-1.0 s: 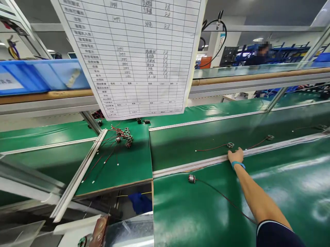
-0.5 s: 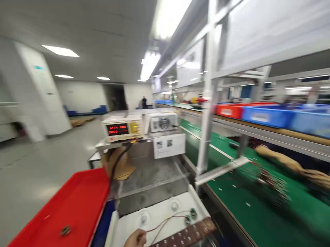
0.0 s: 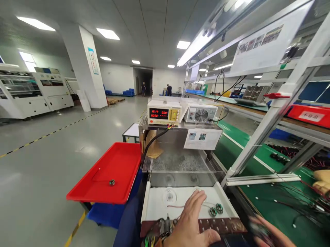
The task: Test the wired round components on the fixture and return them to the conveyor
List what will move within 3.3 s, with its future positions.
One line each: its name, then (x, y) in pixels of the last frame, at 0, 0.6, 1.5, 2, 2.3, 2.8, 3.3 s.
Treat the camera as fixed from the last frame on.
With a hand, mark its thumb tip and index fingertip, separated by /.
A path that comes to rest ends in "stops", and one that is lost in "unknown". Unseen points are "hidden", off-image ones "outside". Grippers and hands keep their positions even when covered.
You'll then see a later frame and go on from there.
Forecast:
round component with red-black wire: (256, 226) (170, 192) (171, 195) (171, 194) stops
left hand: (219, 238)/(205, 195) (170, 237)/outside (178, 209)/(179, 211) (176, 213)/(178, 216) stops
right hand: (248, 228)/(242, 207) (165, 195)/(173, 191) (168, 198)/(172, 191) stops

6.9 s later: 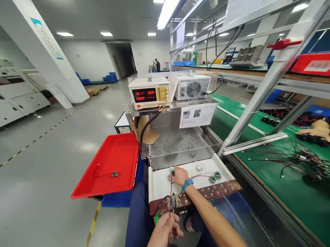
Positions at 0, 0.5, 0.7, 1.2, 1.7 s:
left hand: (175, 213)/(178, 221) (181, 208)/(188, 226) (178, 196)/(183, 204) (182, 186)/(182, 188) (181, 186)/(181, 188)

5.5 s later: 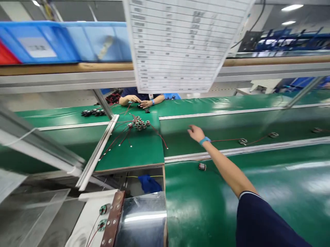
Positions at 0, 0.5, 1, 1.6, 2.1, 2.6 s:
round component with red-black wire: (243, 142) (240, 141) (176, 164) outside outside outside
right hand: (189, 130)/(189, 127) (235, 143)/(238, 139) (183, 162)/(177, 150) outside outside outside

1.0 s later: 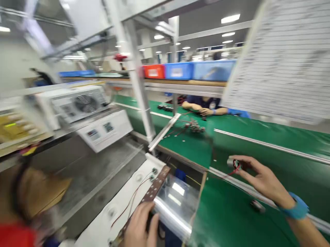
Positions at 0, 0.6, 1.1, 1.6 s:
round component with red-black wire: (234, 163) (94, 223) (94, 222) (99, 220)
left hand: (159, 217)/(153, 204) outside outside/(107, 245) (105, 231)/(109, 232)
right hand: (236, 172)/(232, 160) (101, 225)/(105, 214) (100, 228)/(109, 210) (103, 226)/(108, 212)

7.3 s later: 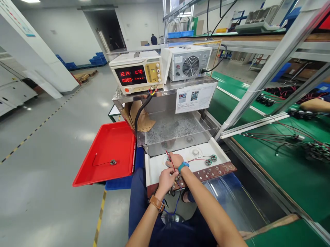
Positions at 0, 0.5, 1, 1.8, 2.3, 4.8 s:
right hand: (167, 162)/(170, 157) (167, 162)/(170, 157) (167, 162)/(170, 157) (167, 162)/(169, 158) (167, 162)/(169, 157) outside

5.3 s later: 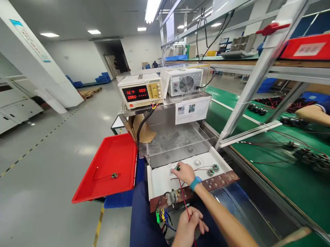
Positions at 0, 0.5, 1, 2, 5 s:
round component with red-black wire: (177, 168) (169, 167) (172, 168) (173, 168) outside
left hand: (196, 210)/(201, 218) (176, 214)/(181, 221) (176, 183)/(177, 187) (179, 182)/(181, 183) unknown
right hand: (172, 169)/(177, 168) (166, 166)/(172, 167) (171, 173)/(170, 168) (172, 172)/(170, 167) outside

